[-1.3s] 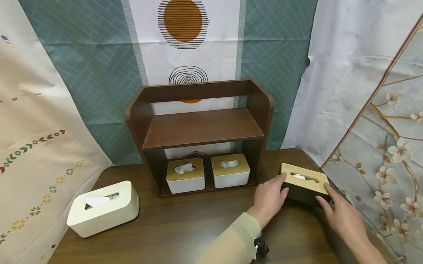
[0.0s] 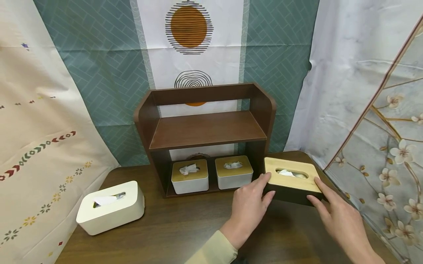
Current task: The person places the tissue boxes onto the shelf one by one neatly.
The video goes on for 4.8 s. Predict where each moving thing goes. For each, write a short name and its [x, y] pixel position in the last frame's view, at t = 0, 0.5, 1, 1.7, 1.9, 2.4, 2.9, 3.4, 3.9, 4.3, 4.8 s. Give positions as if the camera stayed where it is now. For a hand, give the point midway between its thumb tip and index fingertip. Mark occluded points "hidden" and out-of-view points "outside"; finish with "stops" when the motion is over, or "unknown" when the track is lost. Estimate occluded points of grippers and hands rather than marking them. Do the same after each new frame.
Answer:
black tissue box with wooden lid: [291, 180] [285, 176] [274, 168] [254, 151] [248, 145] [239, 131] [236, 125] stops
left hand: [272, 183] [264, 180] [252, 175] [232, 160] [225, 154] [216, 138] [215, 131] [215, 129] [215, 128] [212, 132] [212, 133]
right hand: [311, 187] [306, 184] [296, 177] [277, 159] [270, 152] [258, 134] [254, 126] [251, 124] [252, 123] [256, 128] [255, 128]

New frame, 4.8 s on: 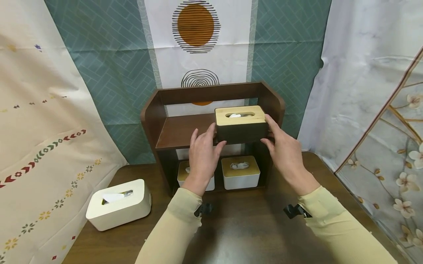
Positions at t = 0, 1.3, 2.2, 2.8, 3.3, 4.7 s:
left hand: [218, 133] [217, 134] [197, 160] [166, 179] [142, 186] [103, 198]
right hand: [262, 128] [264, 130] [229, 167] [196, 186] [177, 193] [149, 204]

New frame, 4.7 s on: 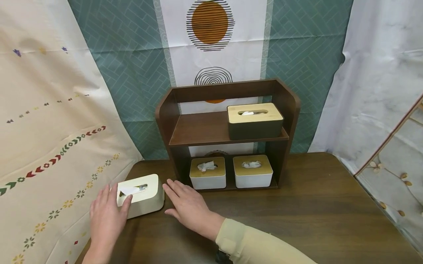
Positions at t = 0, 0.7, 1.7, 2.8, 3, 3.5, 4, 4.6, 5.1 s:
large cream-white tissue box: [137, 196] [136, 196] [136, 196] [140, 202] [140, 203] [140, 203] [139, 203] stops
left hand: [120, 191] [116, 196] [114, 198] [117, 203] [118, 203] [120, 206] stops
right hand: [162, 199] [153, 203] [148, 208] [152, 214] [153, 215] [154, 212] [153, 212] [149, 216] [151, 215]

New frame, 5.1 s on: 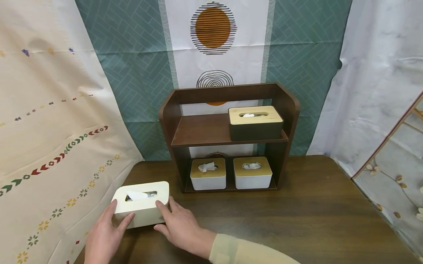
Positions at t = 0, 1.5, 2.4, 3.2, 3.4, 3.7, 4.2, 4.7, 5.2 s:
large cream-white tissue box: [141, 205] [166, 193] [188, 174] [199, 152] [199, 146] [200, 141] [200, 134] [199, 130] [198, 128]
left hand: [121, 208] [144, 204] [164, 184] [174, 159] [175, 152] [176, 146] [177, 137] [175, 133] [170, 139]
right hand: [153, 214] [183, 199] [208, 181] [220, 160] [220, 154] [220, 146] [217, 138] [219, 131] [224, 134]

